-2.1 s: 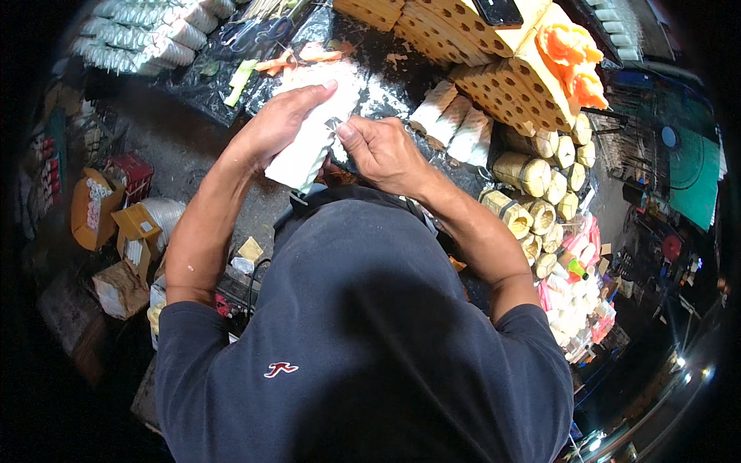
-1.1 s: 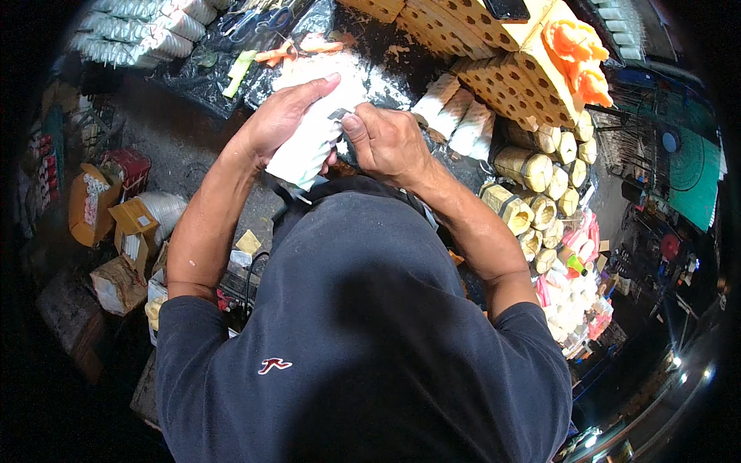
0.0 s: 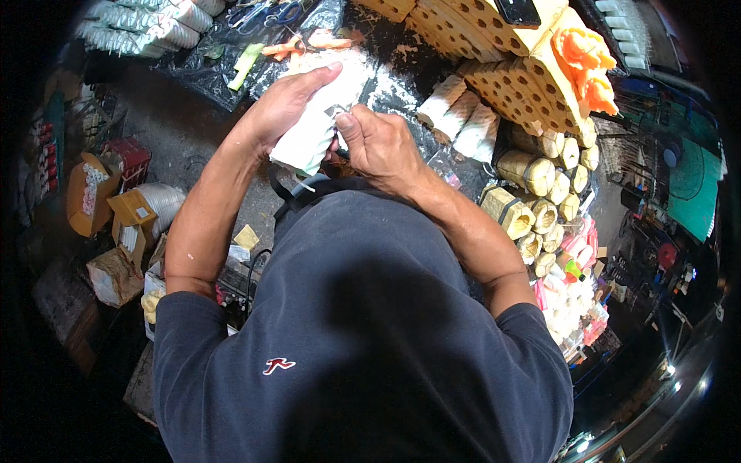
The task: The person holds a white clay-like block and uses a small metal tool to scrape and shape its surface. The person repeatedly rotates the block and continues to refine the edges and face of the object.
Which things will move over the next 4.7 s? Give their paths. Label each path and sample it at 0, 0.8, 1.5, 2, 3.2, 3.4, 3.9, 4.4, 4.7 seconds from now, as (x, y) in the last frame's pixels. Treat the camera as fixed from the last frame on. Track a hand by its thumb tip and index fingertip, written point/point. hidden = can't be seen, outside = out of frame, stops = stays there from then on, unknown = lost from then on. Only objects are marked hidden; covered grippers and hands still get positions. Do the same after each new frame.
white carved wax block: (322, 117) (322, 115) (321, 117) (322, 117) (322, 113) (324, 110) (327, 116) (323, 110) (316, 92)
small metal carving blade: (336, 110) (330, 116) (329, 124) (325, 126) (319, 137) (321, 128) (324, 150) (323, 154) (355, 108)
left hand: (335, 69)/(348, 96) (329, 68)/(346, 87) (332, 69)/(349, 85) (328, 72)/(345, 86) (324, 68)/(338, 82) (325, 63)/(343, 78) (329, 71)/(345, 85) (332, 69)/(347, 86) (305, 52)/(333, 55)
right hand: (332, 121)/(345, 132) (329, 123)/(339, 139) (325, 136)/(348, 138) (325, 132)/(339, 153) (319, 140)/(333, 155) (322, 133)/(332, 149) (323, 152)/(341, 155) (318, 167)/(344, 160) (347, 124)/(354, 122)

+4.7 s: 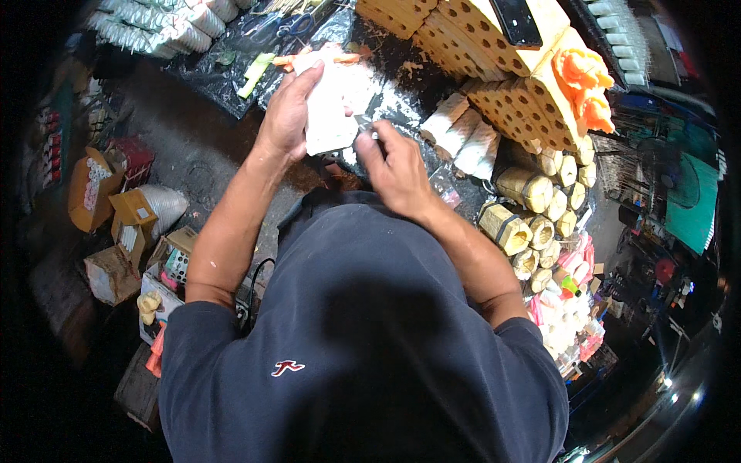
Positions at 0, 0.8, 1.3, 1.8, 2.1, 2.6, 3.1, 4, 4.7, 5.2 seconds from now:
white carved wax block: (325, 104) (337, 102) (344, 113) (351, 143) (347, 148) (348, 140) (350, 142) (345, 141) (345, 134) (353, 121)
small metal carving blade: (364, 122) (410, 114) (359, 171) (377, 112) (380, 116) (361, 157) (363, 153) (354, 158) (351, 161) (356, 164)
left hand: (317, 64)/(344, 69) (303, 61)/(349, 65) (317, 66)/(370, 78) (335, 89)/(385, 113) (340, 91)/(388, 119) (341, 84)/(386, 106) (346, 89)/(386, 110) (340, 92)/(370, 99) (342, 88)/(371, 96) (341, 85)/(365, 86)
right hand: (355, 137)/(361, 135) (395, 125)/(400, 136) (364, 164)/(380, 162) (380, 116)/(405, 129) (383, 119)/(403, 125) (366, 160)/(385, 159) (368, 151)/(382, 157) (353, 161)/(368, 170) (349, 157)/(373, 162) (353, 152)/(369, 144)

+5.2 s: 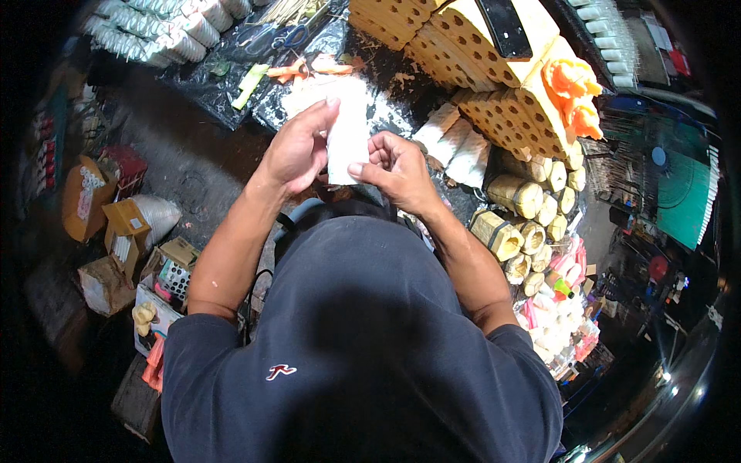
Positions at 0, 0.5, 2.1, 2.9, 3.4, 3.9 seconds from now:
white carved wax block: (347, 134) (335, 139) (324, 191) (319, 187) stops
small metal carving blade: (351, 177) (354, 180) (362, 156) (359, 144) (350, 149) (344, 159)
left hand: (335, 100)/(358, 100) (309, 113)/(348, 118) (320, 159)/(336, 137) (311, 149)/(336, 136) (311, 149)/(336, 138) (309, 149)/(331, 140)
right hand: (347, 166)/(363, 156) (357, 185)/(372, 185) (375, 156)/(375, 156) (366, 151)/(371, 149) (358, 156)/(364, 153) (349, 165)/(353, 163)

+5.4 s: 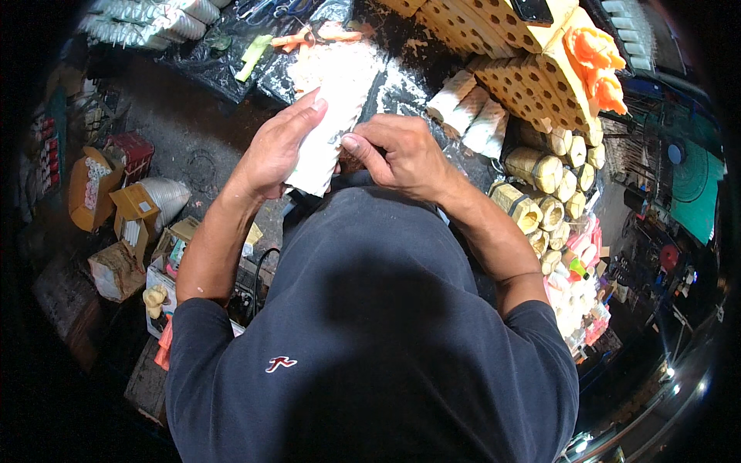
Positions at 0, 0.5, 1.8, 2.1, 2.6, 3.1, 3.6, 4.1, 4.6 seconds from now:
small metal carving blade: (347, 135) (339, 141) (333, 150) (335, 152) (330, 156) (337, 159) (329, 178) (358, 87) (355, 119)
left hand: (320, 99)/(332, 91) (315, 101)/(345, 103) (315, 99)/(342, 101) (317, 95)/(329, 88) (317, 100)/(334, 99) (320, 99)/(335, 99) (316, 98)/(334, 100) (315, 98)/(346, 114) (316, 105)/(353, 128)
right hand: (344, 144)/(350, 145) (343, 150)/(356, 140) (338, 163)/(347, 153) (334, 162)/(343, 161) (336, 166)/(343, 164) (336, 174)/(354, 165) (334, 184)/(348, 177) (364, 95)/(379, 101) (363, 125)/(372, 121)

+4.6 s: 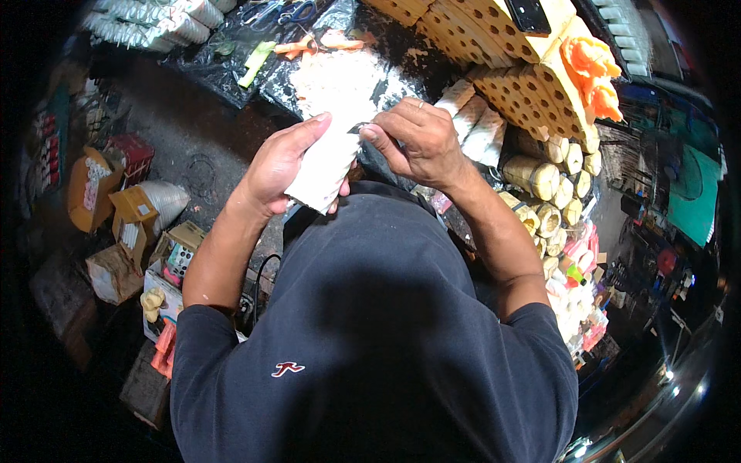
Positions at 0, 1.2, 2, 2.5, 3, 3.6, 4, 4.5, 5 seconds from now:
small metal carving blade: (358, 127) (343, 147) (336, 172) (327, 150) (359, 112) (353, 124) (355, 119) (348, 126) (341, 141)
left hand: (320, 113)/(355, 135) (319, 108)/(354, 132) (311, 107)/(343, 97) (310, 112)/(343, 98) (315, 124)/(342, 115) (316, 122)/(332, 107) stops
right hand: (365, 133)/(374, 130) (348, 155)/(362, 146) (342, 170)/(359, 163) (339, 151)/(359, 150) (366, 115)/(387, 119) (361, 128)/(375, 133) (358, 129)/(373, 127) (354, 133)/(363, 132) (346, 148)/(353, 149)

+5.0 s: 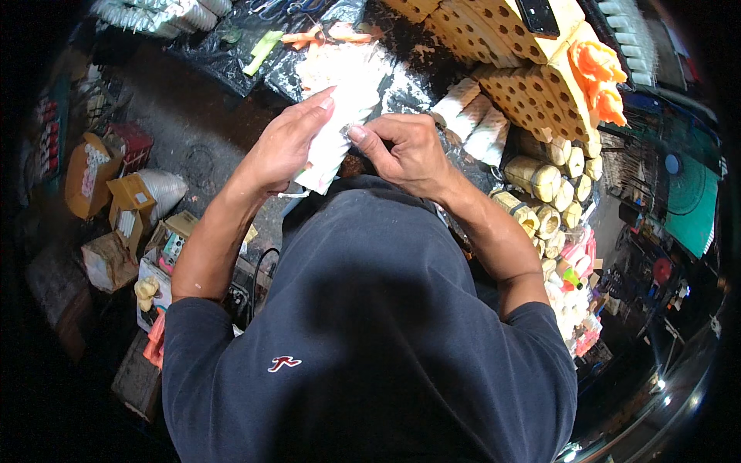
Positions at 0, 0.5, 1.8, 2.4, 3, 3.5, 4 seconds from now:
small metal carving blade: (346, 131) (354, 128) (346, 129) (343, 134) (341, 139) (335, 147) (326, 155)
right hand: (351, 138)/(358, 140) (358, 132)/(369, 131) (349, 136)/(355, 136) (348, 143)/(359, 139) (344, 149)/(355, 148) (336, 157)/(348, 157) (331, 162)/(337, 164)

